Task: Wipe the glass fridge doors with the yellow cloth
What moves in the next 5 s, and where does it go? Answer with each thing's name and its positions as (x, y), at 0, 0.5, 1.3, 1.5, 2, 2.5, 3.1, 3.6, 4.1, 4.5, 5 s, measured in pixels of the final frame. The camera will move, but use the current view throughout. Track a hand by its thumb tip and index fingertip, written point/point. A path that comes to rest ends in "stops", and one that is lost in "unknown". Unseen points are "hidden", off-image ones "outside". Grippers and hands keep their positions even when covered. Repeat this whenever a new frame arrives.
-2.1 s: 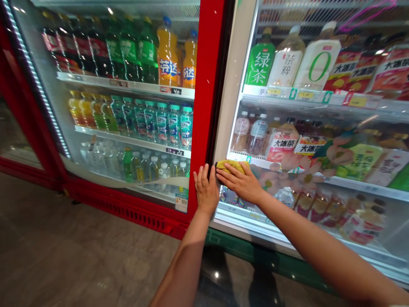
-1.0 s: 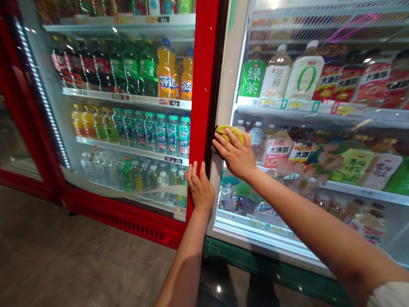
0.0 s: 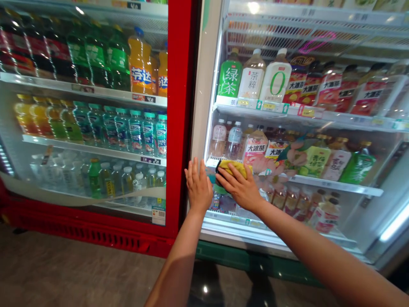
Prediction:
yellow cleaning cloth: (233, 170) (254, 171) (303, 155) (287, 173) (304, 174) (324, 172) (356, 173) (392, 176) outside outside outside
left hand: (206, 177)/(203, 160) (226, 178)/(222, 161) (247, 181)/(243, 164) (252, 184)/(250, 166) (266, 189)/(275, 173) (288, 186)/(304, 170) (306, 196)/(323, 180) (324, 192)/(348, 175) (362, 192)/(394, 176) (378, 196)/outside (391, 194)/outside
right hand: (229, 180)/(216, 170) (246, 184)/(237, 170) (286, 173)/(288, 153) (279, 186)/(272, 171) (295, 188)/(290, 171) (314, 187)/(316, 166) (340, 189)/(349, 168) (366, 185)/(388, 169) (391, 194)/outside (408, 196)/outside outside

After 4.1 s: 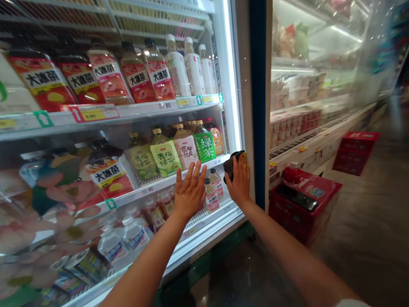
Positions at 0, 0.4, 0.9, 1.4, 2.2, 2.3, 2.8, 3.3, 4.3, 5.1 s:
yellow cleaning cloth: (236, 164) (245, 155) (249, 161) (244, 142) (241, 126) (243, 111) (241, 132) (231, 114) (195, 120) (146, 155)
left hand: (204, 187)/(206, 166) (218, 181)/(223, 160) (222, 175)/(229, 155) (215, 171)/(225, 149) (207, 153)/(208, 125) (207, 153)/(208, 125) (196, 159)/(201, 130) (174, 169)/(172, 135) (140, 177)/(126, 143) (86, 205)/(65, 169)
right hand: (225, 173)/(232, 155) (236, 167)/(240, 148) (241, 166)/(245, 149) (235, 149)/(239, 132) (232, 136)/(229, 116) (233, 121)/(236, 101) (230, 144)/(232, 127) (219, 125)/(224, 107) (183, 135)/(185, 108) (142, 173)/(114, 159)

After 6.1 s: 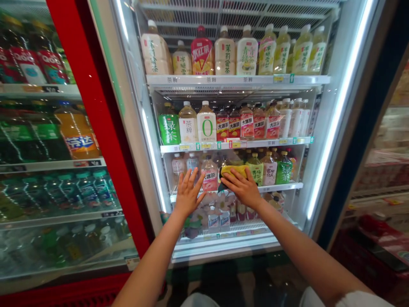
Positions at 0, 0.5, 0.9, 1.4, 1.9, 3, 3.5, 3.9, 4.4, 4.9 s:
yellow cleaning cloth: (235, 173) (224, 175) (199, 174) (185, 178) (175, 186) (152, 164) (189, 156) (196, 155) (228, 148) (248, 150)
left hand: (206, 190)/(205, 173) (195, 192)/(193, 175) (180, 193)/(179, 177) (169, 197)/(165, 180) (151, 202)/(147, 185) (135, 191)/(131, 173) (155, 184)/(148, 167) (172, 178)/(166, 162) (198, 175)/(191, 158) (214, 170)/(208, 153)
right hand: (231, 184)/(220, 176) (219, 186)/(208, 180) (195, 188)/(183, 180) (185, 190)/(171, 187) (171, 199)/(157, 196) (150, 184)/(134, 178) (184, 174)/(171, 162) (192, 173)/(181, 161) (218, 166)/(213, 151) (238, 167)/(234, 151)

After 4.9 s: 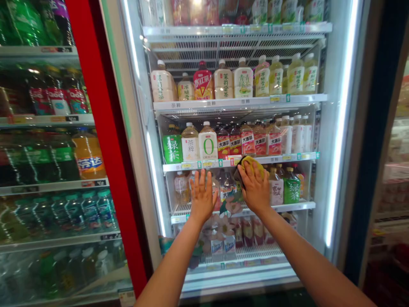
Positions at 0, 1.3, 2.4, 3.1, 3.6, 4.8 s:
yellow cleaning cloth: (251, 168) (287, 164) (318, 176) (337, 156) (351, 158) (351, 140)
left hand: (216, 190)/(209, 173) (254, 188)/(256, 171) (281, 188)/(288, 171) (303, 186)/(316, 170) (315, 184)/(331, 168) (311, 166)/(322, 143)
right hand: (241, 186)/(236, 169) (281, 179)/(278, 161) (309, 182)/(317, 164) (328, 168)/(335, 149) (342, 167)/(356, 150) (341, 151)/(341, 132)

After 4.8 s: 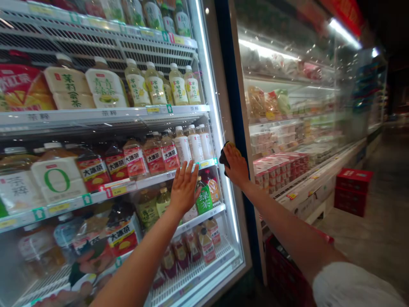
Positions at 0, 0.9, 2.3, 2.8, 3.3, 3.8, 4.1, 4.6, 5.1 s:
yellow cleaning cloth: (229, 154) (226, 151) (183, 153) (166, 161) (135, 177) (106, 196) (109, 177) (64, 188) (8, 210)
left hand: (201, 186)/(199, 164) (185, 188)/(178, 164) (146, 200)/(134, 175) (135, 207)/(126, 180) (96, 227)/(88, 197) (71, 244)/(62, 212) (49, 246)/(35, 213) (5, 254)/(7, 222) outside
right hand: (225, 165)/(222, 148) (220, 161)/(219, 145) (176, 167)/(172, 150) (161, 177)/(154, 160) (129, 196)/(116, 178) (106, 216)/(83, 203) (103, 199)/(90, 178) (57, 212)/(23, 195) outside

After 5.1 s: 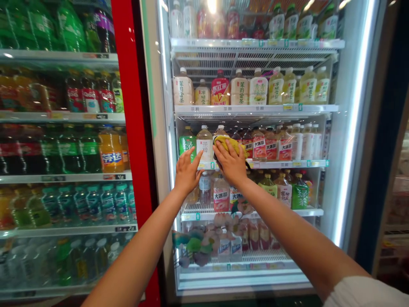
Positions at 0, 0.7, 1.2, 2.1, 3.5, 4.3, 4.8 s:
yellow cleaning cloth: (229, 148) (211, 152) (183, 146) (172, 135) (233, 140) (280, 127) (295, 127)
left hand: (201, 168)/(201, 151) (173, 172)/(170, 155) (161, 175)/(157, 155) (150, 163)/(146, 144) (204, 150)/(199, 133) (239, 150)/(237, 133) (256, 151)/(257, 135)
right hand: (221, 162)/(212, 149) (203, 166)/(190, 159) (178, 162)/(166, 156) (160, 151)/(151, 141) (224, 148)/(216, 134) (266, 140)/(262, 123) (284, 139)/(280, 123)

